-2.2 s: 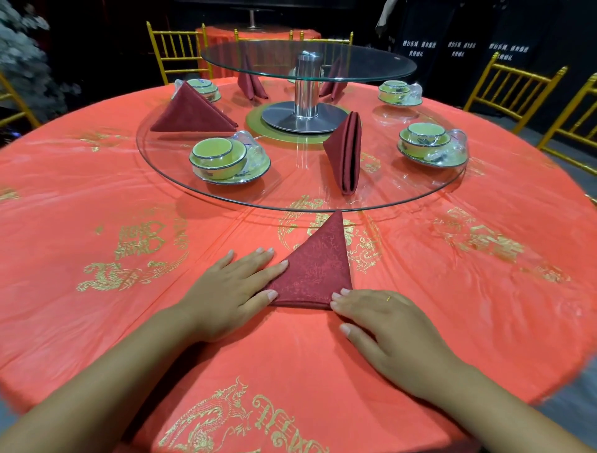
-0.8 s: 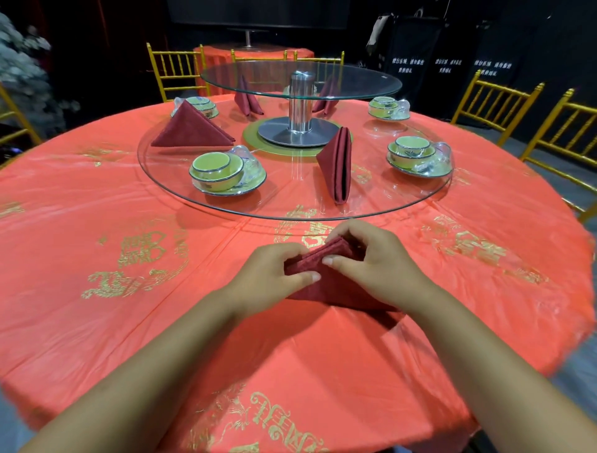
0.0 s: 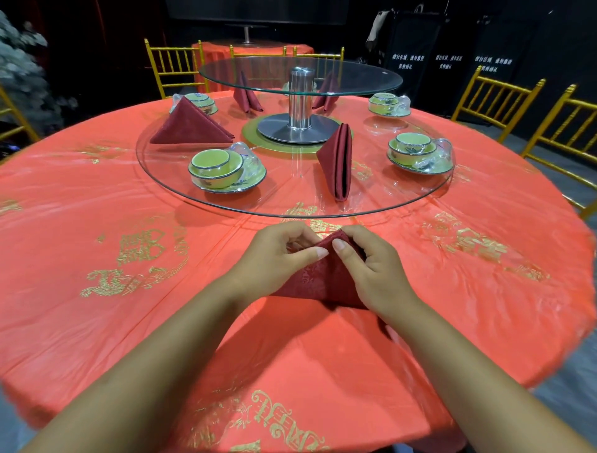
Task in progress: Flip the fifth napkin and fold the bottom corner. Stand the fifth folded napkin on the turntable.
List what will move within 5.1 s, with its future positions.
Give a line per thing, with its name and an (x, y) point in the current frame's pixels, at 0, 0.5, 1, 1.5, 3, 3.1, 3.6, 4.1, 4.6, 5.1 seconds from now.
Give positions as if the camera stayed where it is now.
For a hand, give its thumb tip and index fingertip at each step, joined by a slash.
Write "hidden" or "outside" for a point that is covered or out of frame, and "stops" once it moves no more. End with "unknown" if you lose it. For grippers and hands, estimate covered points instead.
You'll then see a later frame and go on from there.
dark red cloth napkin: (326, 274) (327, 274) (332, 269) (337, 267) (321, 268) (320, 268) (305, 263) (307, 242) (321, 233) (319, 234)
left hand: (323, 253)/(322, 249) (302, 273)/(300, 262) (285, 278)/(282, 269) (272, 279)/(270, 271) (303, 255)/(298, 255) (302, 257)/(298, 257) (290, 251)/(287, 253) (292, 230)/(293, 229) (309, 221)/(311, 217) (300, 210)/(307, 204)
right hand: (336, 239)/(331, 242) (338, 239)/(328, 243) (346, 234)/(338, 238) (353, 231)/(346, 235) (346, 269)/(345, 268) (346, 269)/(344, 267) (358, 285)/(351, 278) (370, 268)/(360, 257) (375, 256)/(362, 238) (342, 224)/(341, 223)

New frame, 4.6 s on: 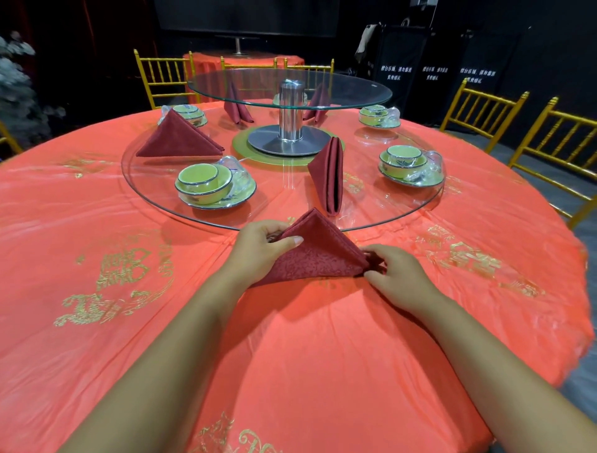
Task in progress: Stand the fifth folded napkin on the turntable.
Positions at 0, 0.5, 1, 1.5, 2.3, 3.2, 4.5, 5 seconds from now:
dark red cloth napkin: (312, 251) (311, 252) (312, 255) (311, 254) (311, 253) (311, 253) (311, 253) (332, 255)
left hand: (300, 239)/(302, 235) (291, 228)/(298, 221) (269, 234)/(264, 221) (255, 233)/(238, 212) (252, 238)/(237, 218) (263, 229)/(250, 222) (250, 222)/(242, 219) (279, 233)/(276, 226)
right hand: (368, 274)/(355, 254) (334, 241)/(334, 240) (338, 242)/(341, 247) (337, 243)/(340, 248) (339, 241)/(341, 247) (339, 242)/(337, 245) (337, 245)/(339, 248) (339, 254)/(338, 256)

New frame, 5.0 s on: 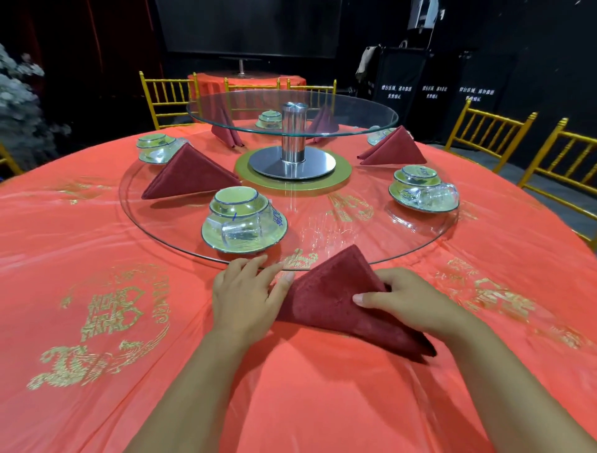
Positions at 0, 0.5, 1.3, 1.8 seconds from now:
dark red cloth napkin: (347, 299) (380, 231) (343, 202) (337, 198)
left hand: (288, 274)/(283, 262) (296, 280)/(288, 262) (307, 298)/(298, 266) (306, 298)/(298, 266)
right hand: (355, 298)/(354, 300) (383, 230)/(381, 230) (340, 219)/(359, 195) (338, 215)/(350, 192)

